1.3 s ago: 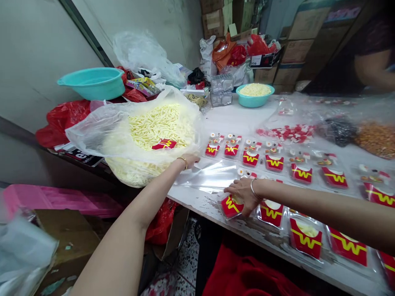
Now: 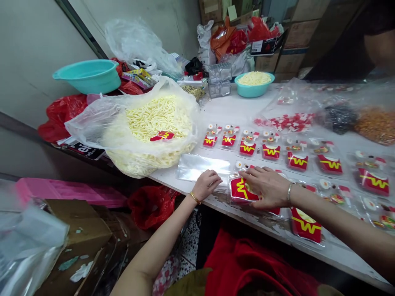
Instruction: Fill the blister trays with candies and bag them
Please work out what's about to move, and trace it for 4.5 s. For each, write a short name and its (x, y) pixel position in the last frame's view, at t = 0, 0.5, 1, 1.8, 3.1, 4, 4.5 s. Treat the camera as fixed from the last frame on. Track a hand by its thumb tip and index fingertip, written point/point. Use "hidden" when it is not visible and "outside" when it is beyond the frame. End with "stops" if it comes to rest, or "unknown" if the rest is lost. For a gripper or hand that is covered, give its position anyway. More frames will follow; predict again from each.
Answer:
blister tray with red fries carton: (248, 188) (242, 192) (236, 194) (253, 199) (270, 202) (311, 218) hidden
clear plastic bag: (204, 178) (203, 181) (199, 184) (208, 199) (264, 209) (313, 226) hidden
left hand: (221, 181)/(221, 182) (223, 188)/(225, 186) (217, 189)/(217, 182) (243, 211)/(238, 211) (289, 194)/(286, 194) (306, 160)/(297, 158) (224, 160)/(221, 162)
right hand: (252, 205)/(239, 174) (244, 207)/(231, 178) (237, 207)/(229, 181) (247, 214)/(242, 183) unknown

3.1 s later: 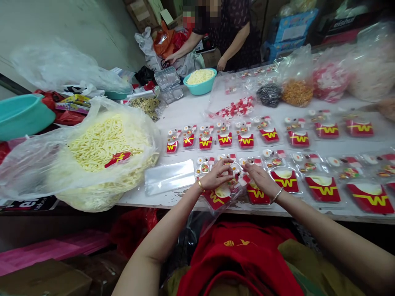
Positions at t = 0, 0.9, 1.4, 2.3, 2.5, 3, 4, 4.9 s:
blister tray with red fries carton: (223, 189) (246, 190) hidden hidden hidden hidden hidden (319, 177)
blister tray with red fries carton: (205, 169) (205, 169) (205, 169) (206, 182) (205, 182) (191, 182) (187, 183) (183, 187)
clear plastic bag: (219, 197) (248, 196) hidden hidden hidden hidden hidden (318, 180)
clear plastic bag: hidden hidden hidden hidden (164, 184) (148, 195) (151, 194) (155, 195)
left hand: (233, 177)/(232, 178) (236, 145)/(232, 144) (183, 165)/(181, 168) (186, 161)/(184, 163) (182, 166)/(182, 167) (173, 184)/(174, 187) (170, 185)/(172, 184) (168, 197)/(168, 203)

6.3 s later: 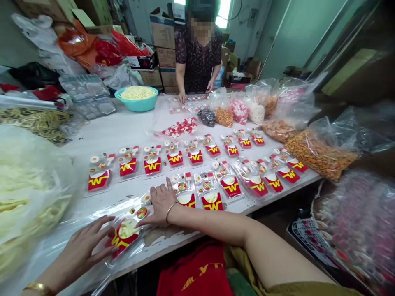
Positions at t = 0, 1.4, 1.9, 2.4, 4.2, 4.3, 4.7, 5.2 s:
blister tray with red fries carton: (128, 229) (151, 243) (257, 185) (255, 184) hidden hidden (248, 180) (248, 180)
clear plastic bag: (120, 241) (153, 251) (259, 190) (256, 188) hidden hidden (249, 182) (249, 182)
left hand: (114, 243)/(120, 231) (137, 178)/(134, 187) (160, 167)/(161, 163) (164, 163)/(166, 164) (391, 102)/(391, 101) (380, 108)/(381, 106) (279, 119)/(274, 102) (129, 228)/(119, 232)
right hand: (135, 228)/(152, 188) (152, 192)/(159, 177) (253, 158)/(251, 155) (256, 162)/(255, 157) unknown

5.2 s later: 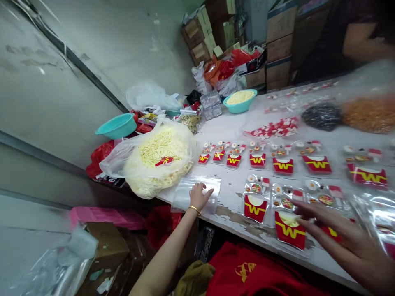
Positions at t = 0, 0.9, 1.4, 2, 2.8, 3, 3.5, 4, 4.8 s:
blister tray with red fries carton: (256, 200) (245, 199) (234, 195) (230, 196) (226, 191) (226, 191) (229, 194) (224, 195) (243, 191)
clear plastic bag: hidden (197, 186) (193, 186) (191, 185) (196, 189) (193, 196) (207, 198) (212, 199) (241, 194)
left hand: (212, 190)/(207, 189) (223, 189)/(222, 190) (218, 187)/(218, 190) (220, 190)/(220, 187) (215, 198)/(214, 202) (221, 201)/(220, 205) (221, 205)/(226, 191) (231, 189)/(231, 189) (244, 153)/(241, 156)

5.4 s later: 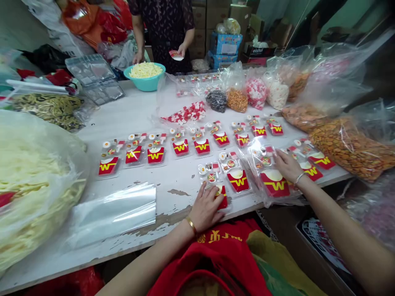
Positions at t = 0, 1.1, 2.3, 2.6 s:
blister tray with red fries carton: (272, 174) (228, 187) stops
blister tray with red fries carton: (214, 187) (190, 198) (174, 210) (173, 207)
clear plastic bag: (273, 179) (229, 188) stops
left hand: (225, 215)/(225, 199) (145, 205)/(146, 207) (147, 218)/(148, 212) (149, 223)/(149, 229)
right hand: (273, 155)/(269, 152) (199, 208)/(179, 186) (180, 222)/(163, 198) (177, 221)/(163, 196)

